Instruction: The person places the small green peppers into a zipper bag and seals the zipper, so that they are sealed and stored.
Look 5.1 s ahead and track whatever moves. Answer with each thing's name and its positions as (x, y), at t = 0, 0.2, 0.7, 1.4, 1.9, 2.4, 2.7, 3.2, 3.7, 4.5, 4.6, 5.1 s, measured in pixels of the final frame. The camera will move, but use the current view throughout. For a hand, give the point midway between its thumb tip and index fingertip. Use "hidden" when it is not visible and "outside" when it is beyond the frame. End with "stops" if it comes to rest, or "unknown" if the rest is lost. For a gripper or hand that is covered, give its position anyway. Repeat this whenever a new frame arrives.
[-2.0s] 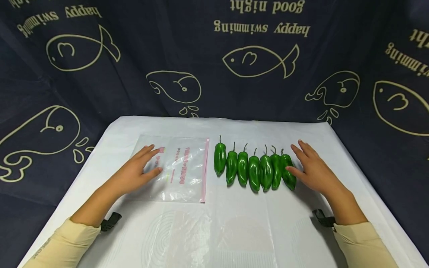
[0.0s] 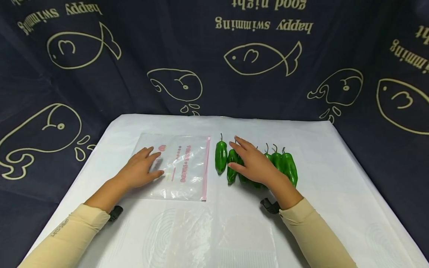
clear zipper bag with pink seal: (168, 166) (168, 166) (168, 166) (168, 166) (162, 167) (161, 167) stops
left hand: (160, 163) (155, 164) (151, 169) (150, 172) (145, 173) (153, 170) (185, 162) (200, 155) (197, 156) (187, 154) (186, 153) (181, 145)
right hand: (230, 154) (223, 155) (207, 160) (199, 170) (200, 177) (199, 184) (200, 184) unknown

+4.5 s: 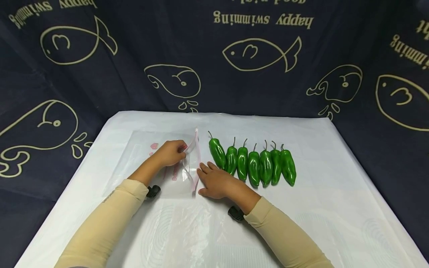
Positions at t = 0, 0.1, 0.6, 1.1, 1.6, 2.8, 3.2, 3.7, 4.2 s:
left hand: (185, 152) (184, 151) (179, 142) (176, 140) (178, 154) (170, 150) (168, 151) (174, 153) (176, 152)

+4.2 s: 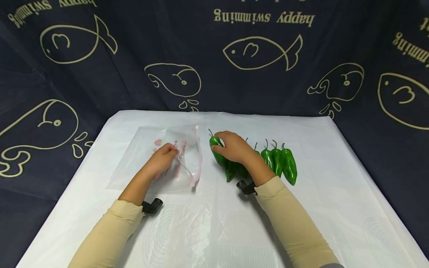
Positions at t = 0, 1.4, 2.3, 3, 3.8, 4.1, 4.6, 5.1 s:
small green pepper: (218, 150) (218, 151) (214, 148) (206, 154) (199, 159) (198, 158) (194, 160) (194, 161)
right hand: (213, 142) (214, 140) (212, 136) (204, 141) (199, 147) (197, 147) (198, 149) (196, 152)

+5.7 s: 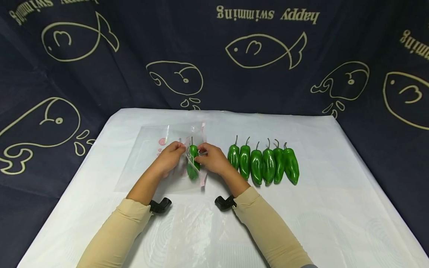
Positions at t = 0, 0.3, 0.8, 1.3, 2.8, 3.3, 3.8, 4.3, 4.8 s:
right hand: (196, 154) (194, 155) (205, 147) (225, 140) (230, 148) (226, 149) (226, 150) (225, 150) (221, 145)

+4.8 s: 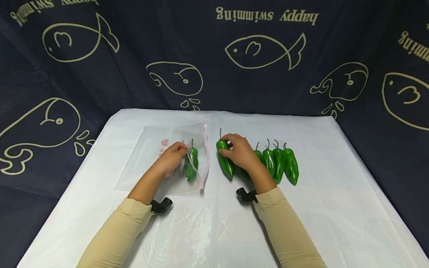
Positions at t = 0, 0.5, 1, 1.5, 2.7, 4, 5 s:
small green pepper: (225, 159) (212, 155) (203, 159) (201, 161) (196, 163) stops
right hand: (221, 145) (210, 141) (201, 145) (203, 151) (198, 155) (226, 145) (243, 150)

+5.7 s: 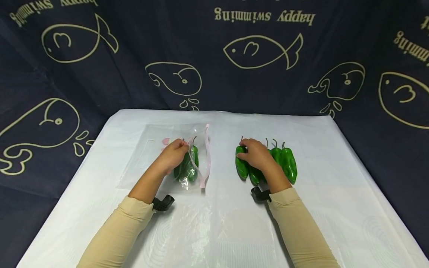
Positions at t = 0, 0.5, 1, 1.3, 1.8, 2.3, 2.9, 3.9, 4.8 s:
small green pepper: (241, 162) (240, 162) (235, 157) (228, 156) (207, 158) (201, 160) (201, 162) (193, 163) (191, 166)
right hand: (239, 150) (237, 150) (233, 143) (227, 143) (206, 145) (199, 150) (204, 154) (197, 156) (209, 150)

